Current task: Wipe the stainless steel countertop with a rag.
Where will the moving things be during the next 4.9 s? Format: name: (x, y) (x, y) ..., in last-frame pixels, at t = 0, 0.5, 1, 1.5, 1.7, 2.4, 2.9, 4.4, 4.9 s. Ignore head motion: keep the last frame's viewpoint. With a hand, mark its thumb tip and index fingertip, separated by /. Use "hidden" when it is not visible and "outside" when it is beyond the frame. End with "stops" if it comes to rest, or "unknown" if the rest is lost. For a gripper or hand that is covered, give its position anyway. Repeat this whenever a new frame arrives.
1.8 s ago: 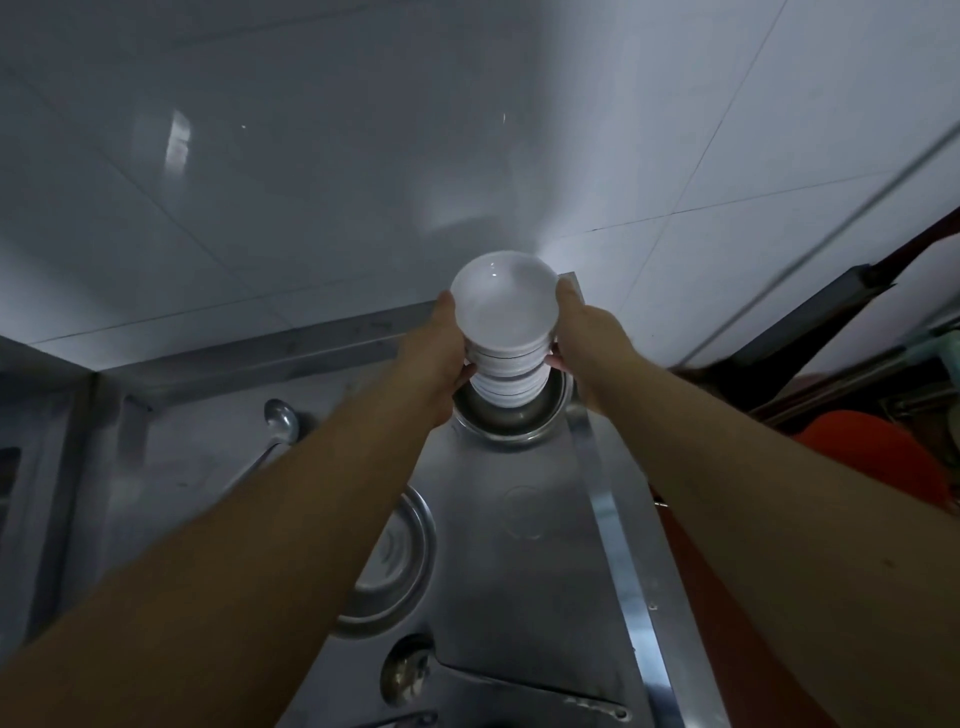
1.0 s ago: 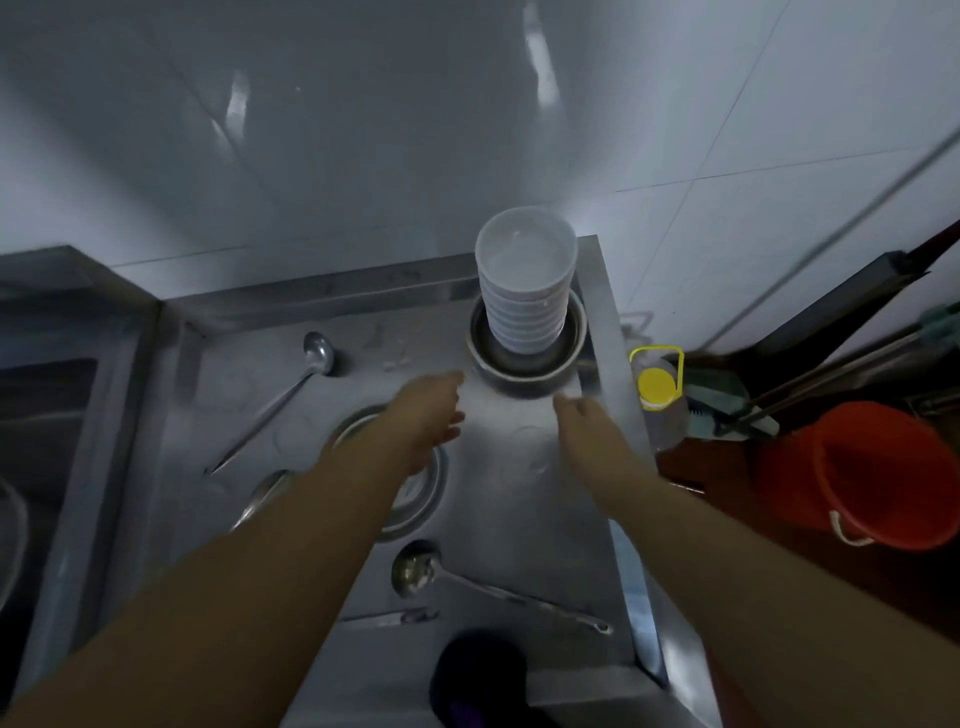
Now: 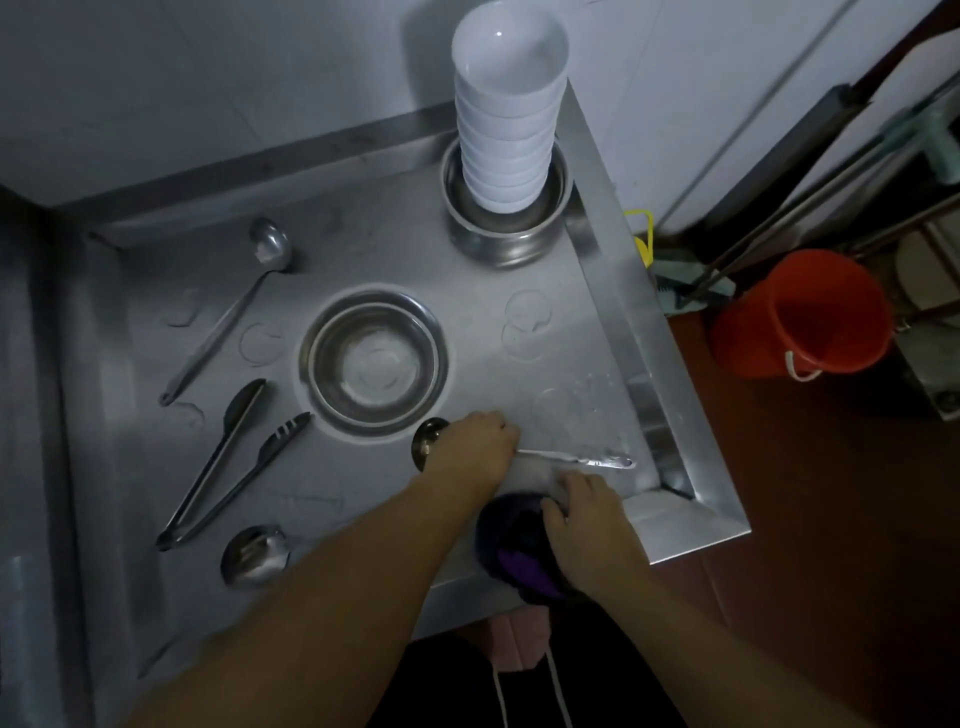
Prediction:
dark rag with purple patch: (525, 546) (511, 542) (527, 532) (531, 435) (461, 412) (506, 511) (631, 477) (492, 328) (563, 347)
steel ladle: (519, 452) (474, 456) (375, 524) (299, 559) (283, 559) (338, 560) stops
left hand: (496, 447)/(498, 440) (449, 464)/(460, 449) (348, 528)/(365, 514) (258, 585)/(274, 570) (234, 598)/(252, 579) (315, 556)/(326, 514) (402, 492)/(411, 457) (436, 419)/(439, 392) (467, 217)/(467, 228)
right hand: (547, 502)/(558, 481) (511, 560)/(514, 509) (528, 569)/(518, 512) (511, 437)/(542, 388) (437, 421)/(454, 377) (484, 524)/(498, 474) (606, 493)/(609, 463) (474, 367)/(466, 329) (543, 390)/(547, 345)

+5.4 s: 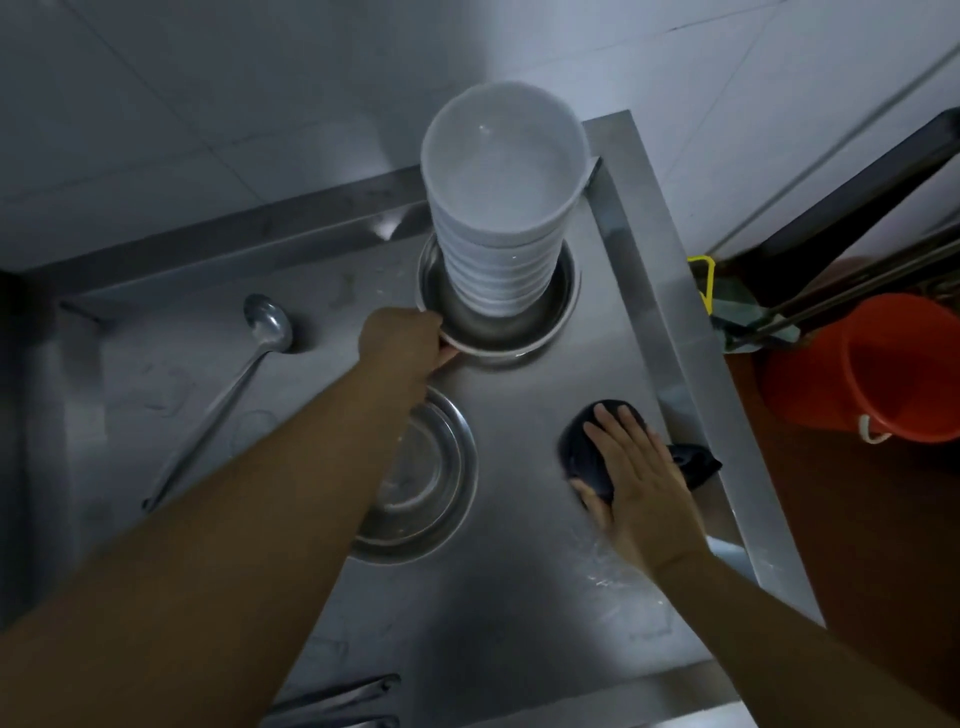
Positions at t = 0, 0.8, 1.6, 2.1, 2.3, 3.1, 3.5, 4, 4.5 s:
stack of white bowls: (502, 195) (358, 237) (355, 226) (476, 182) (532, 164) (570, 181) stops
deep stainless steel basin: (498, 323) (399, 352) (399, 345) (491, 308) (530, 294) (549, 293) stops
dark rag with purple patch: (615, 450) (546, 223) (554, 374) (607, 515) (607, 515) (426, 288) (403, 323) (474, 368) (576, 617)
left hand: (438, 324)/(440, 324) (342, 358)/(346, 361) (354, 348)/(337, 336) (437, 316)/(428, 306) (479, 307)/(469, 296) (308, 398)/(309, 392) (259, 419)/(269, 407) (305, 476)/(310, 471) (404, 642)/(410, 624)
right hand: (585, 479)/(594, 422) (503, 234)/(533, 186) (529, 405)/(531, 353) (581, 561)/(580, 484) (578, 556)/(582, 487) (388, 298)/(424, 253) (385, 358)/(377, 304) (446, 398)/(456, 344) (550, 668)/(541, 591)

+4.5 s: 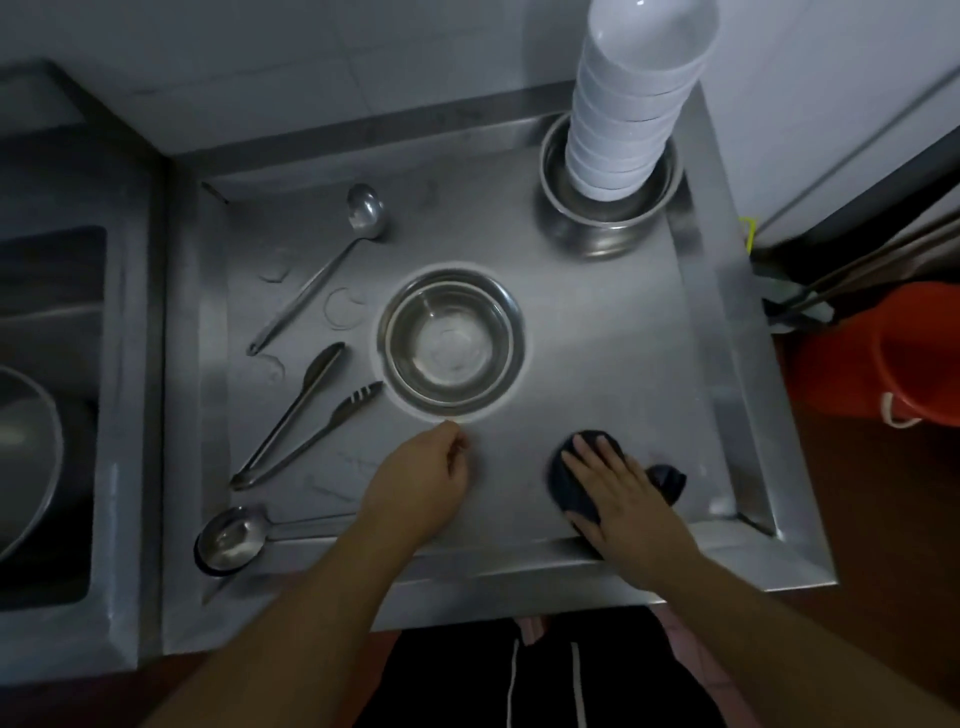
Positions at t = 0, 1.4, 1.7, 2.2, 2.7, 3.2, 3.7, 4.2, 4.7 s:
dark rag with purple patch: (597, 474) (635, 515) stops
steel ladle: (300, 522) (289, 533) (300, 533) (323, 535) (439, 468) (622, 362) (620, 351) (615, 356) (640, 363)
steel ladle: (300, 536) (300, 536) (300, 536) (331, 536) (442, 470) (622, 364) (619, 353) (615, 357) (640, 365)
left hand: (460, 450)/(464, 445) (199, 613)/(213, 602) (174, 620)/(197, 600) (184, 598)/(192, 599) (268, 520)/(278, 522) (427, 458)/(427, 459) (476, 447)/(476, 447) (453, 446)/(452, 444) (338, 415)/(341, 425)
right hand: (571, 510)/(569, 453) (336, 535)/(329, 516) (342, 539)/(332, 515) (342, 544)/(348, 523) (465, 501)/(451, 479) (651, 397)/(646, 377) (650, 376)/(642, 362) (646, 376)/(640, 367) (498, 346)/(506, 344)

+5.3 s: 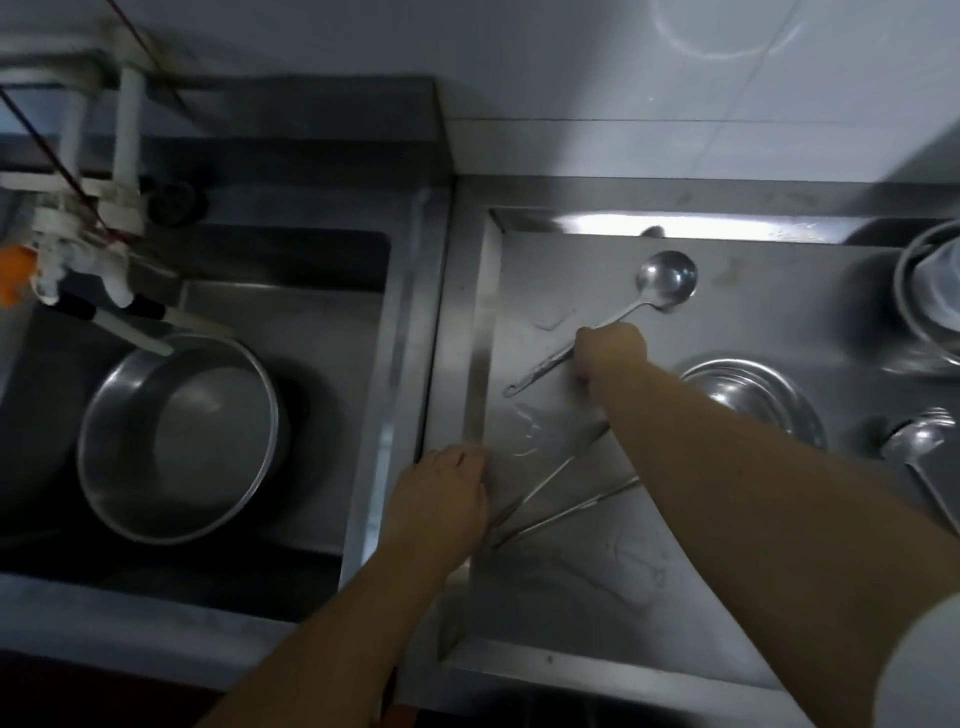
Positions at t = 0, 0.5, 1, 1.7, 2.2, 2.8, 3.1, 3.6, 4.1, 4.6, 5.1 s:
dark rag with purple patch: (959, 707) (959, 707) (959, 707) (959, 707) (959, 707) (959, 707) (959, 707) (959, 707) (959, 707) outside (938, 683)
steel ladle: (600, 327) (624, 323) (792, 402) outside (952, 519) outside stops
steel tongs: (561, 492) (561, 492) (561, 492) (561, 492) (561, 492) (561, 492) (574, 482) (586, 471) (825, 537) (911, 524) (907, 519)
left hand: (476, 475)/(479, 463) (470, 467)/(478, 454) (598, 486)/(594, 472) (767, 573)/(761, 545) (743, 602)/(735, 572) (605, 581)/(603, 551) (553, 542)/(537, 511) (558, 521)/(543, 492) (816, 586)/(795, 543) (908, 570)/(885, 530) (917, 566)/(895, 514)
right hand: (591, 337)/(588, 336) (587, 336)/(598, 339) (802, 435)/(800, 442) outside outside (774, 550)/(771, 534) (661, 556)/(662, 554) (687, 594)/(687, 579) (864, 698)/(857, 678) outside/(958, 722) outside/(929, 653)

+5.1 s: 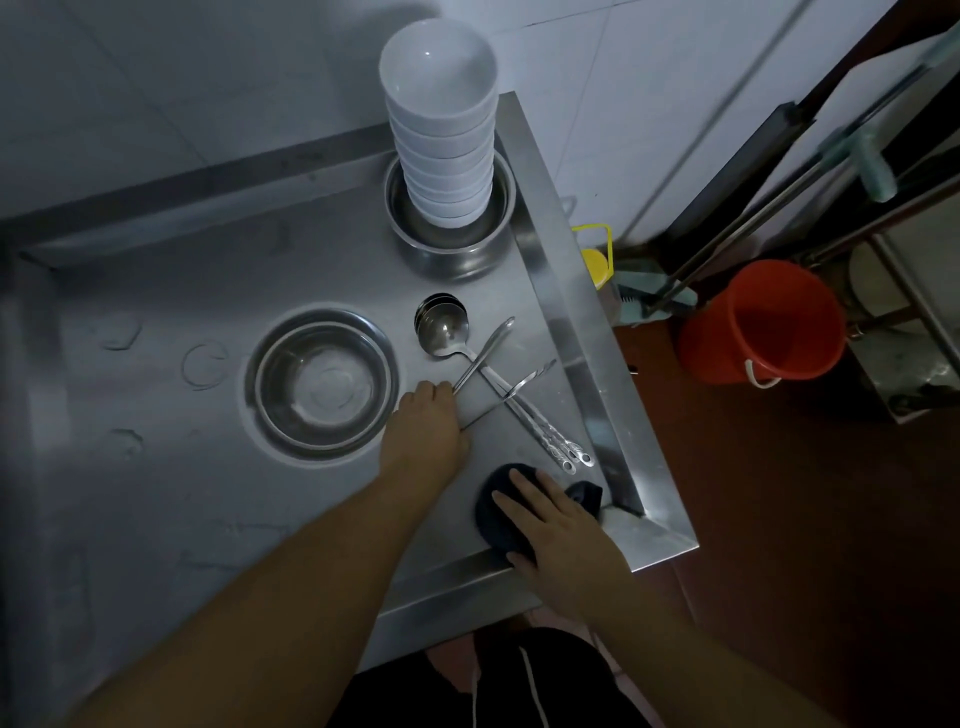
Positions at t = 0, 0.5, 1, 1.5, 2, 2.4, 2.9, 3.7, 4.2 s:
dark rag with purple patch: (525, 509) (498, 511) (350, 529) (208, 623) (223, 602) (125, 460) (99, 673) (212, 361) (289, 278)
left hand: (460, 426)/(445, 391) (301, 499)/(284, 466) (65, 562)/(67, 527) (8, 575)/(20, 540) outside outside outside (26, 511)/(42, 493) (54, 438)/(54, 420)
right hand: (507, 551)/(495, 490) (466, 551)/(473, 490) (313, 577)/(316, 525) (166, 682)/(164, 624) (171, 656)/(183, 597) (66, 495)/(80, 442) outside/(38, 702) (167, 396)/(170, 353) (247, 302)/(257, 263)

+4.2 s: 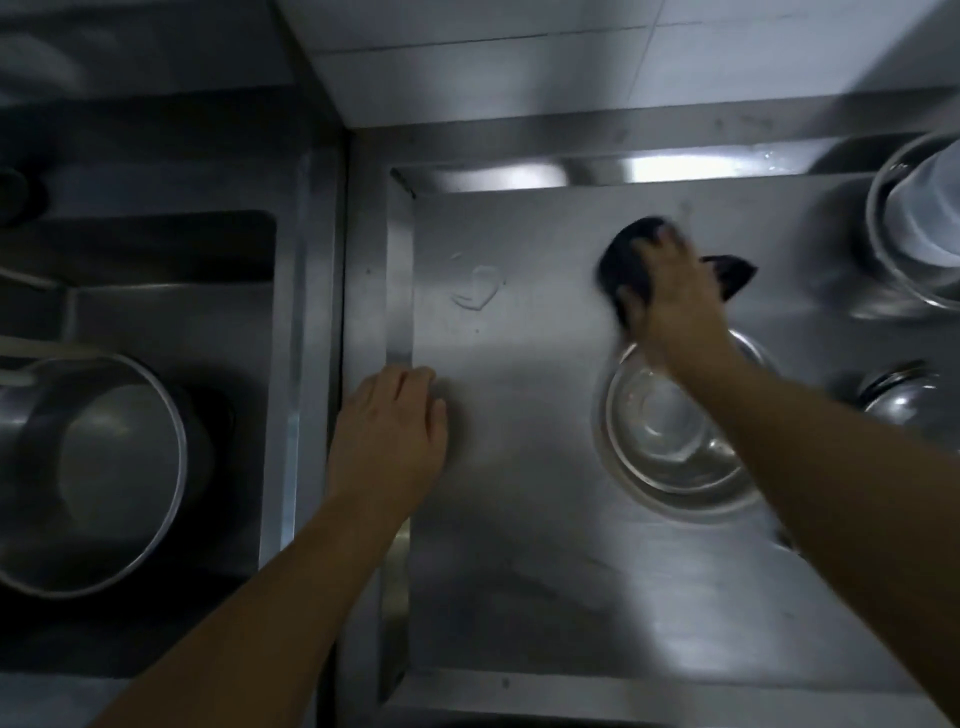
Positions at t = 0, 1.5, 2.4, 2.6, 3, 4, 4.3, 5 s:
dark rag with purple patch: (657, 267) (431, 445) (513, 415) (512, 509) (560, 668) hidden hidden hidden
left hand: (431, 406)/(422, 381) (365, 410)/(366, 389) (419, 458)/(413, 434) (428, 505)/(420, 480) (444, 674)/(446, 622) unknown
right hand: (625, 291)/(644, 244) (455, 496)/(402, 475) (494, 465)/(485, 412) (503, 566)/(480, 504) (554, 713)/(530, 644) unknown

